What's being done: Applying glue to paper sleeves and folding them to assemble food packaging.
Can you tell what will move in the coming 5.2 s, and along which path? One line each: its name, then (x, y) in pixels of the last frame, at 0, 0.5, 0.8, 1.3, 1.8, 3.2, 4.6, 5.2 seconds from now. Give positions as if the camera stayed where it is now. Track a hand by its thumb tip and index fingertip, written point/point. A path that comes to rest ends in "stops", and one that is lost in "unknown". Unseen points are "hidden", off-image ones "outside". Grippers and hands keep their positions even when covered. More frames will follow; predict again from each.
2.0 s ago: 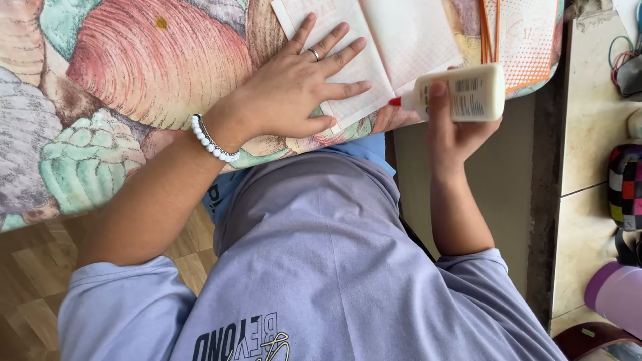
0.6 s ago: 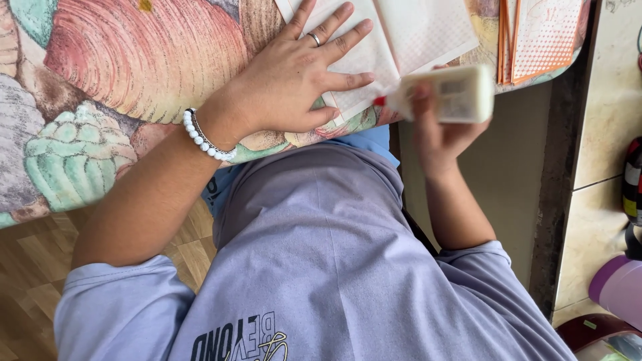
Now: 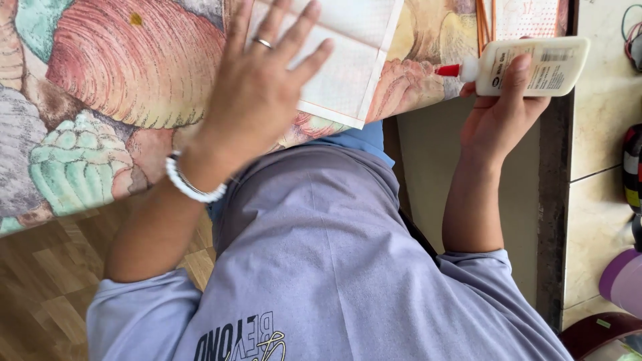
white glue bottle with red tip: (524, 68) (392, 101) (394, 93) (319, 127) (330, 120) (578, 89) (606, 162) (606, 162)
orange and white paper sleeve: (336, 40) (280, 46) (283, 45) (284, 48) (285, 51) (278, 49) (297, 105) (322, 95)
left hand: (294, 75)/(334, 43) (275, 108)/(284, 79) (273, 127)/(275, 95) (269, 131)/(272, 97) (267, 131)/(272, 98) (241, 89)/(216, 58) (253, 118)/(247, 29) (316, 126)/(302, 108)
right hand: (526, 60)/(528, 48) (372, 94)/(391, 76) (378, 82)/(396, 73) (304, 130)/(318, 109) (319, 116)/(334, 100) (593, 86)/(599, 60) (638, 159)/outside (366, 114)/(437, 23)

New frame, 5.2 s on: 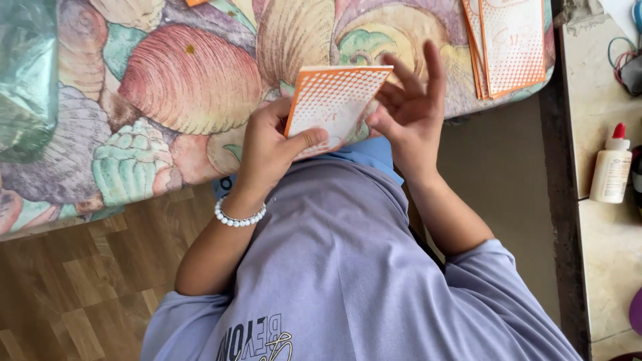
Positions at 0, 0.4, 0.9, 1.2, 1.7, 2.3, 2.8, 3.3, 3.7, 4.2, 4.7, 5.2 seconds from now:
orange and white paper sleeve: (334, 105) (310, 117) (303, 115) (294, 119) (311, 102) (330, 83) (332, 90) (332, 86) (333, 78) (327, 78) (355, 89) (508, 45)
left hand: (328, 132)/(316, 116) (281, 89)/(282, 81) (270, 87)/(279, 79) (270, 93)/(272, 80) (233, 104)/(214, 35) (255, 71)/(255, 67) (252, 71)/(257, 70) (254, 70)/(259, 69) (276, 80)/(266, 35) (309, 110)/(300, 61) (341, 143)/(320, 94) (460, 63)/(437, 37)
right hand: (371, 119)/(429, 47) (347, 88)/(420, 10) (342, 65)/(355, 35) (303, 76)/(323, 73) (342, 109)/(346, 34) (390, 58)/(442, 2) (409, 49)/(459, 4) (409, 47)/(455, 4) (371, 28)/(376, 16) (338, 74)/(333, 45) (393, 154)/(434, 105) (536, 58)/(576, 8)

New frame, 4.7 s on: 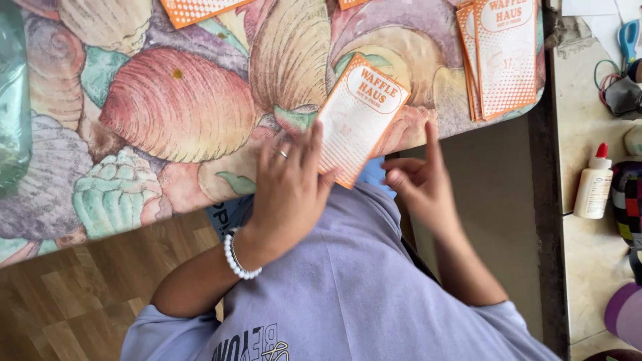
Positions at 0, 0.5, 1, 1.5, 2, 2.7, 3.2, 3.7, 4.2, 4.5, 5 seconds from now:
orange and white paper sleeve: (356, 120) (515, 66) (552, 68) (633, 30) (599, 57) outside outside stops
stack of orange and white paper sleeves: (500, 56) (500, 56) (525, 64) (600, 23) (575, 50) outside outside stops
orange and white paper sleeve: (206, 8) (206, 8) (206, 8) (206, 8) (206, 8) (206, 8) outside outside (242, 11) (233, 36) (195, 62)
left hand: (339, 169)/(318, 121) (460, 90)/(435, 57) (500, 64)/(461, 19) (521, 47)/outside (512, 61)/(522, 17) outside (248, 25)/outside (260, 33)/outside (258, 62)/outside (217, 14)/(212, 10) (182, 83)/(176, 89)
right hand: (391, 177)/(431, 125) (531, 79)/(572, 32) (527, 51)/(539, 24) (559, 47)/(608, 12) (515, 71)/(574, 28) outside (316, 29)/(319, 14) (279, 36)/(282, 30) outside (237, 1)/outside (293, 53)/(305, 41)

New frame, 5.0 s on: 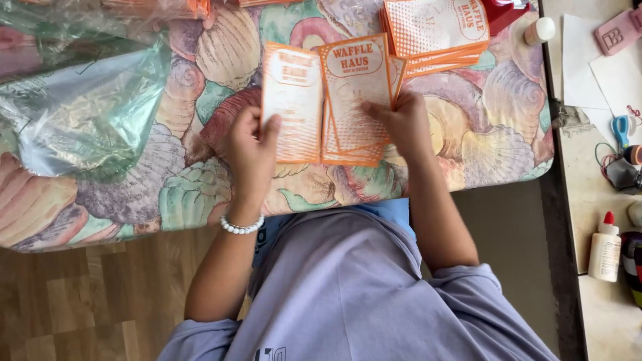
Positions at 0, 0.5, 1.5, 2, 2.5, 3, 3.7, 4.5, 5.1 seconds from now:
orange and white paper sleeve: (292, 103) (270, 107) (263, 111) (248, 102) (244, 110) (248, 112) (255, 113) stops
orange and white paper sleeve: hidden (316, 88) (311, 90) (308, 104) (324, 103) (329, 116) stops
orange and white paper sleeve: hidden hidden hidden (358, 147) (358, 147) (358, 147) (401, 108) (375, 118) (375, 118)
orange and white paper sleeve: hidden hidden hidden (375, 156) (375, 156) (375, 156) (375, 156) (461, 114) (450, 103)
orange and white paper sleeve: (359, 92) (355, 82) (359, 97) (354, 94) (374, 104) (404, 101) (483, 102) (505, 124) (489, 125)
left hand: (279, 116)/(272, 120) (325, 156)/(324, 114) (350, 166)/(324, 101) (325, 176)/(325, 110) (336, 147)/(321, 103) (331, 166)/(324, 113) (400, 155)/(422, 135) (435, 162)/(470, 134) (449, 164)/(446, 159)
right hand: (358, 107)/(367, 99) (369, 93)/(369, 88) (373, 106)/(392, 106) (366, 105)/(388, 107) (386, 109)/(399, 112) (418, 98)/(427, 110) (500, 105)/(503, 106) (525, 166)/(540, 163) (508, 168)/(509, 141)

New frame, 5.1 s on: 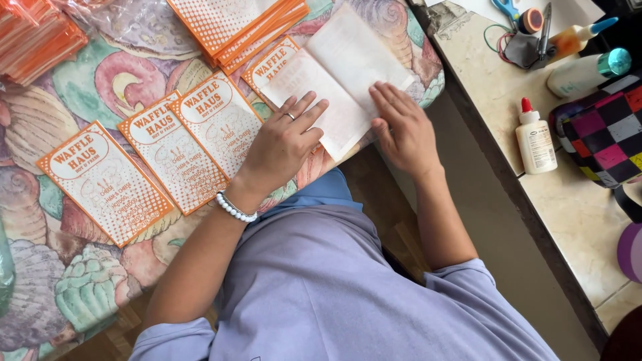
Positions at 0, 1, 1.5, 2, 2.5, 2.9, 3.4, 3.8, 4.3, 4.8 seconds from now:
white glue bottle with red tip: (536, 142) (547, 146) (505, 107) (386, 139) (386, 142) (423, 118) (429, 114) (422, 116) (423, 115) (449, 98)
orange and white paper sleeve: (339, 82) (344, 90) (340, 92) (348, 94) (351, 95) (353, 96) stops
left hand: (325, 138)/(321, 134) (323, 146)/(332, 122) (325, 147)/(329, 126) (332, 148)/(335, 120) (335, 153)/(334, 119) stops
right hand: (374, 120)/(369, 88) (545, 146)/(557, 149) (502, 116)/(523, 80) (368, 139)/(396, 124) (365, 143)/(399, 136) (404, 110)/(426, 110) (412, 106)/(434, 108) (403, 108)/(421, 113) (405, 105)/(417, 112) (437, 87)/(446, 102)

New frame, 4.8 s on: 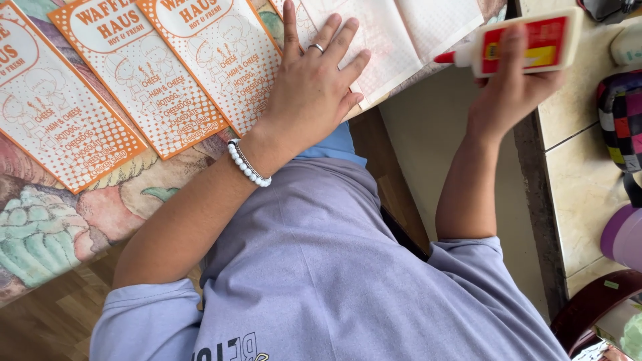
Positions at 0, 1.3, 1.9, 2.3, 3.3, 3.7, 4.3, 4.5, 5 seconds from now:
white glue bottle with red tip: (520, 45) (453, 77) (471, 68) (403, 92) (498, 52) (608, 67) (592, 130) stops
orange and white paper sleeve: (403, 28) (369, 33) (371, 36) (376, 34) (375, 39) (380, 39) (392, 46) (397, 49) (408, 80)
left hand: (363, 96)/(367, 54) (335, 101)/(349, 52) (336, 101)/(349, 51) (338, 105)/(348, 51) (337, 102)/(350, 50) (350, 61)/(356, 26) unknown
right hand: (517, 26)/(517, 49) (432, 66)/(449, 73) (452, 54)/(472, 58) (378, 87)/(391, 92) (491, 37)/(501, 47) (620, 75)/(598, 70) (606, 135)/(610, 141) (627, 149)/(639, 153) (436, 86)/(449, 68)

